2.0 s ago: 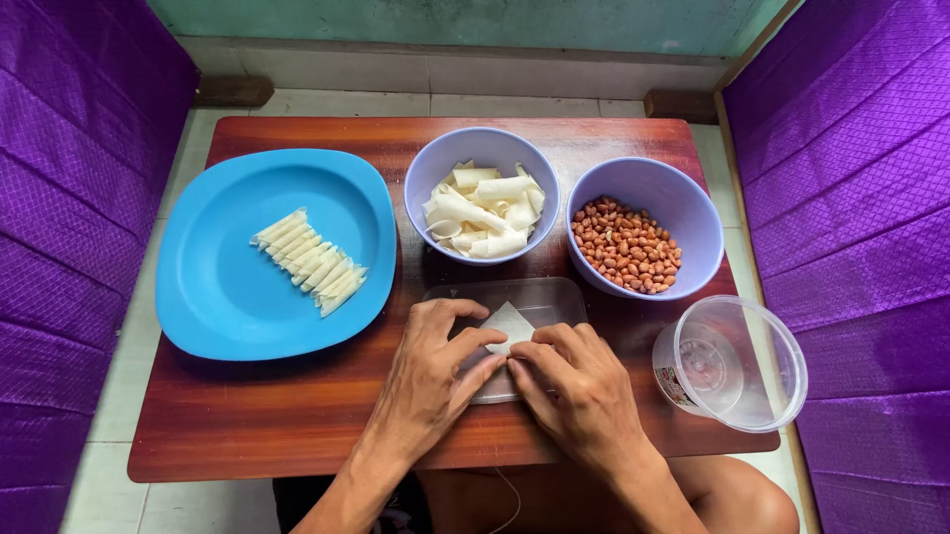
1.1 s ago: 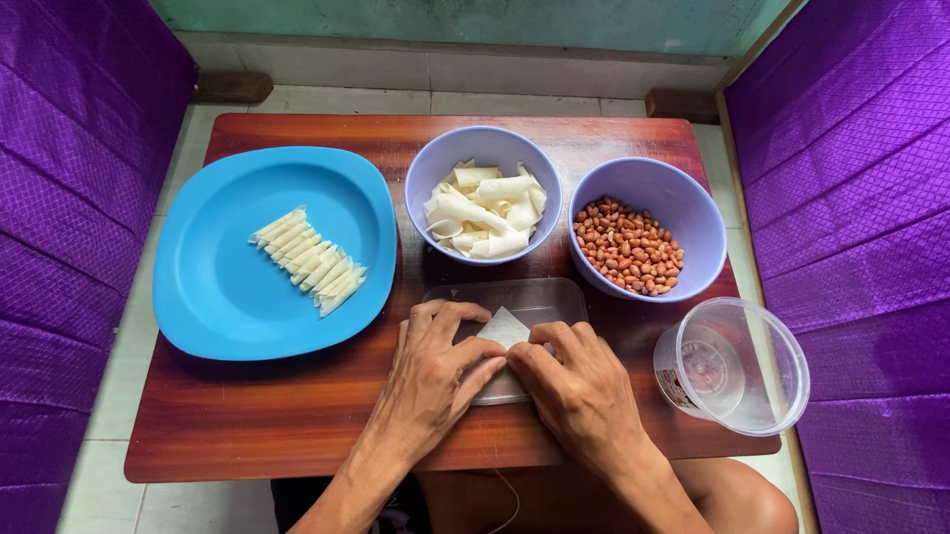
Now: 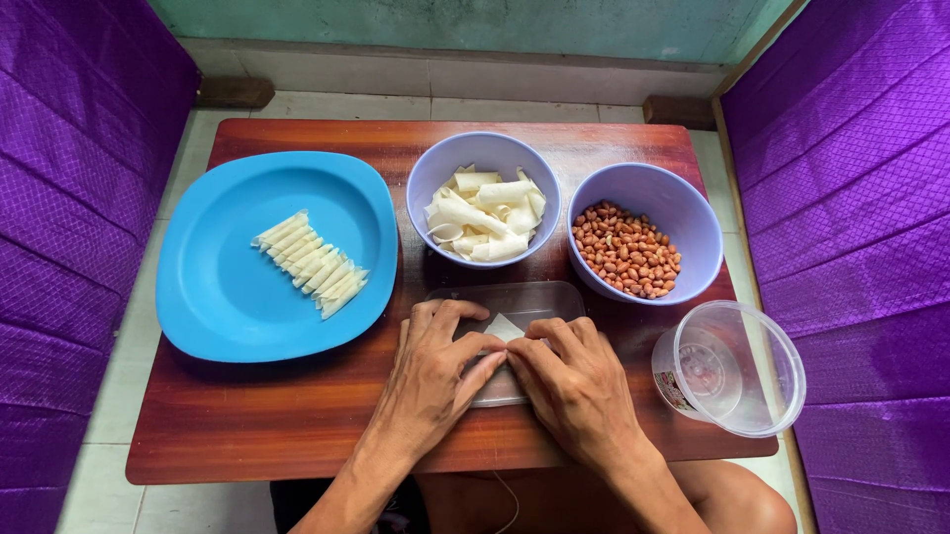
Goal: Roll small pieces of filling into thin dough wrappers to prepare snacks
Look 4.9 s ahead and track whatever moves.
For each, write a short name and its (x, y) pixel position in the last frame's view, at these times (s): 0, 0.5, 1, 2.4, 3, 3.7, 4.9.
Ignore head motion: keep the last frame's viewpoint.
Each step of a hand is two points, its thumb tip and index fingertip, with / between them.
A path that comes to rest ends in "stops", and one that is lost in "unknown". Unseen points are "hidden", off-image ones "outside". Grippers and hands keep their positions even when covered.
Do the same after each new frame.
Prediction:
thin dough wrapper snack roll: (503, 331) (502, 331) (502, 335) (487, 336) (511, 340) (510, 339) (486, 340)
left hand: (503, 357)/(500, 347) (497, 352)/(498, 344) (500, 354)/(499, 348) (465, 323)/(473, 312) (496, 373)/(497, 339) (502, 355)/(504, 332) (484, 349)/(486, 355)
right hand: (511, 356)/(516, 347) (512, 348)/(511, 338) (511, 354)/(513, 346) (507, 336)/(503, 326) (516, 348)/(510, 351) (519, 355)/(499, 355) (496, 365)/(486, 369)

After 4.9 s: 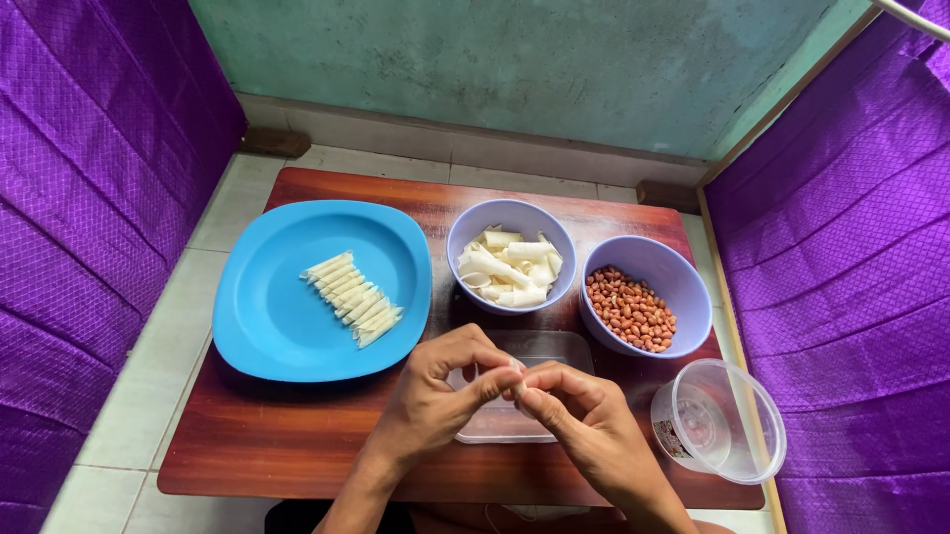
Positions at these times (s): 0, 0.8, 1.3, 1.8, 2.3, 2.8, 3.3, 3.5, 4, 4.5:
thin dough wrapper snack roll: (517, 371) (333, 265) (305, 249) (302, 246) (299, 246) (300, 244) (300, 242) (300, 241) (275, 227) (283, 233)
left hand: (518, 377)/(518, 383) (277, 252)/(289, 255) (296, 263)/(306, 235) (292, 261)/(302, 233) (285, 259)/(302, 225) (292, 264)/(303, 226) (294, 265)/(298, 228) (281, 241)/(266, 209) (275, 232)/(272, 226) (283, 246)/(270, 210)
right hand: (523, 395)/(511, 399) (349, 269)/(351, 269) (326, 254)/(330, 261) (327, 245)/(334, 260) (323, 246)/(332, 256) (321, 251)/(331, 257) (328, 252)/(336, 254) (322, 233)/(327, 236) (284, 229)/(279, 235) (292, 231)/(294, 234)

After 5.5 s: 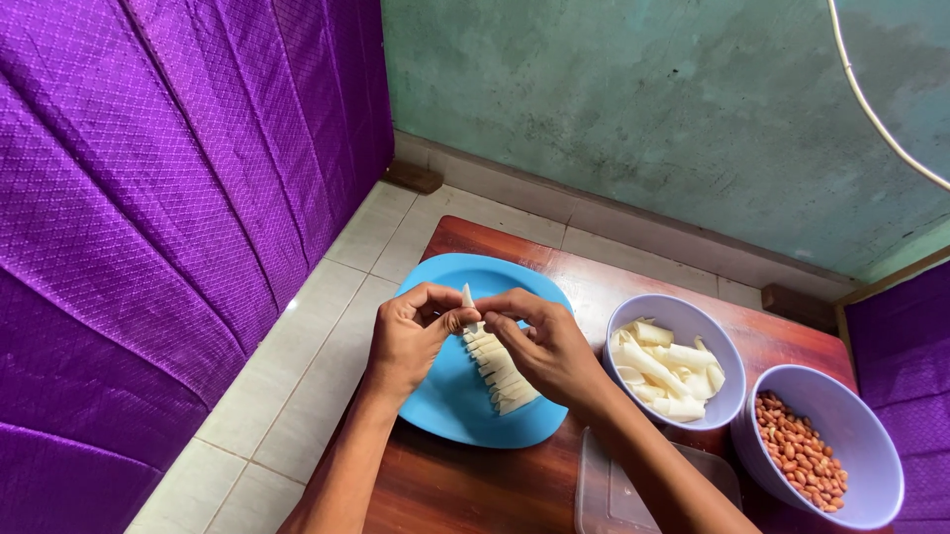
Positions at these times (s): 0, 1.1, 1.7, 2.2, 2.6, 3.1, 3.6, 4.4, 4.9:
thin dough wrapper snack roll: (469, 304) hidden hidden hidden hidden (495, 317) stops
curled white dough wrapper: hidden hidden hidden hidden hidden hidden hidden (709, 367) (706, 347)
left hand: (482, 311)/(470, 299) (457, 311)/(472, 280) (458, 313)/(476, 286) (459, 308)/(474, 283) (460, 307)/(475, 281) (525, 316)/(534, 295) (608, 348)/(613, 314) (698, 347)/(693, 350) (666, 330)/(656, 342)
right hand: (490, 313)/(472, 308) (477, 311)/(486, 316) (480, 309)/(487, 317) (482, 307)/(490, 318) (484, 304)/(492, 317) (665, 310)/(664, 314) (680, 360)/(689, 334) (699, 362)/(685, 355) (714, 361)/(704, 342)

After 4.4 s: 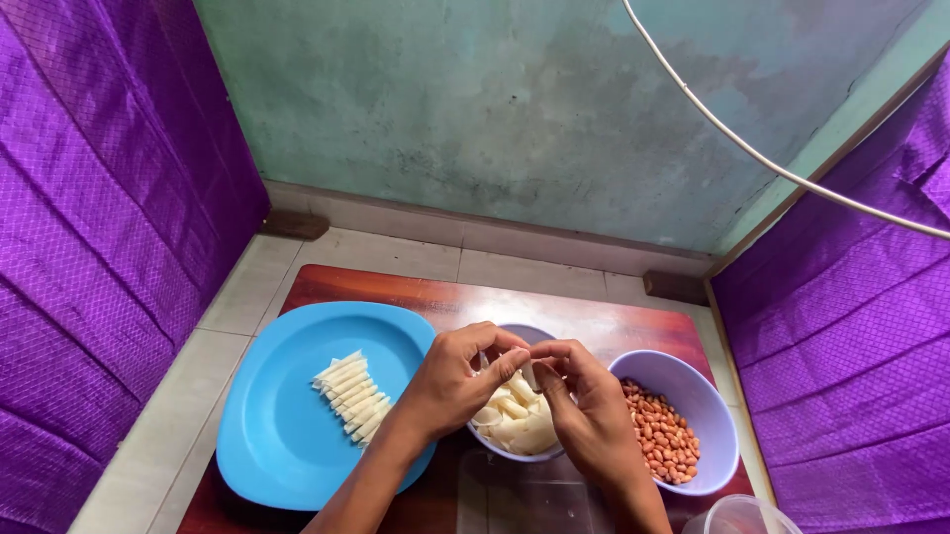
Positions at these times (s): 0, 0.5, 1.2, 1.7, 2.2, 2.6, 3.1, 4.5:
curled white dough wrapper: (530, 374) (529, 354) (505, 357) (505, 357) hidden hidden hidden hidden
thin white dough wrapper sheet: hidden hidden hidden (528, 400) (513, 368) (518, 364) (520, 377) (516, 390)
left hand: (526, 354)/(529, 357) (495, 343)/(494, 356) (487, 340)/(489, 341) (485, 339)/(487, 339) (504, 363)/(507, 372) (521, 385)/(516, 374) (514, 376)/(509, 378) (505, 378)/(523, 368)
right hand: (534, 368)/(523, 363) (550, 363)/(539, 347) (503, 409)/(517, 400) (511, 401)/(510, 399) (523, 382)/(513, 359) (522, 379)/(517, 347) (522, 386)/(519, 379) (532, 383)/(525, 380)

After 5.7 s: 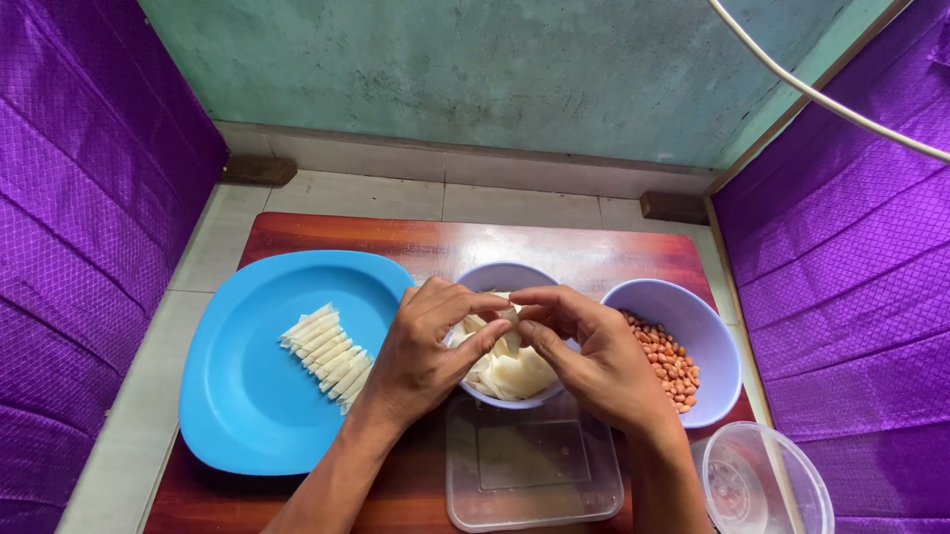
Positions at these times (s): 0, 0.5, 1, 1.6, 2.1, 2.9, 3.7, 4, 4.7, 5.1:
left hand: (509, 325)/(511, 305) (509, 324)/(511, 316) (503, 322)/(495, 323) (504, 341)/(501, 291) (494, 324)/(507, 316) (472, 302)/(492, 292) (499, 321)/(510, 313) (479, 310)/(487, 302) (490, 323)/(496, 318) (499, 331)/(503, 331)
right hand: (519, 328)/(507, 297) (509, 338)/(503, 310) (513, 335)/(510, 300) (516, 335)/(518, 279) (517, 328)/(530, 327) (542, 323)/(526, 337) (511, 325)/(507, 316) (527, 321)/(524, 310) (525, 326)/(521, 316) (516, 332)/(509, 321)

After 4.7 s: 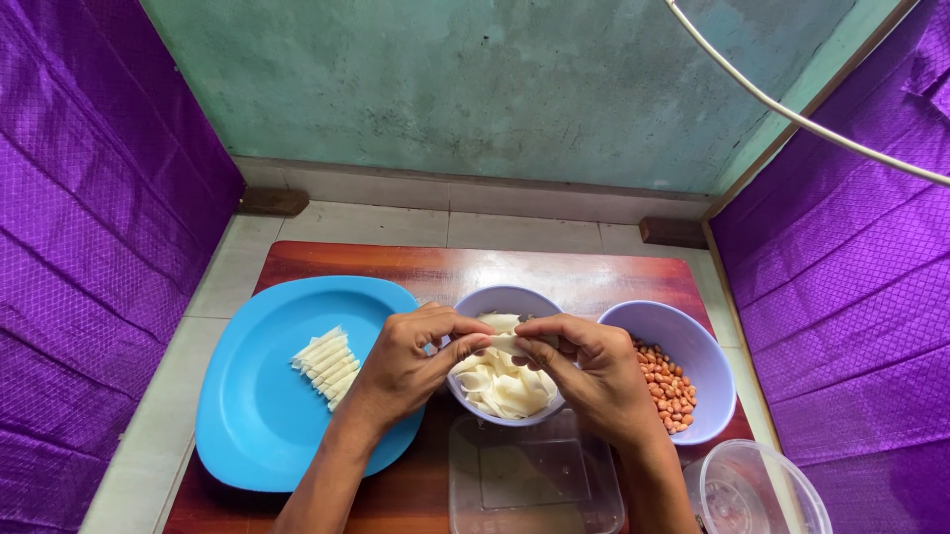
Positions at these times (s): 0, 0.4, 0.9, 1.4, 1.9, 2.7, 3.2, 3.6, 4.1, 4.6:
thin white dough wrapper sheet: (506, 343) (505, 349) (505, 342) (505, 338) (511, 337) (509, 334) (585, 395) (529, 493) stops
left hand: (486, 344)/(492, 338) (495, 351)/(499, 352) (487, 344)/(489, 338) (482, 337)/(484, 338) (482, 345)/(488, 326) (480, 331)/(466, 339) (522, 360)/(519, 361) (525, 369)/(516, 373) (517, 480)/(516, 460) (519, 478)/(517, 462)
right hand: (521, 346)/(517, 336) (512, 353)/(505, 341) (527, 347)/(518, 331) (526, 342)/(521, 326) (539, 331)/(529, 319) (521, 341)/(518, 309) (608, 395)/(599, 381) (549, 528)/(538, 502) (557, 519)/(552, 498) (556, 527)/(551, 509)

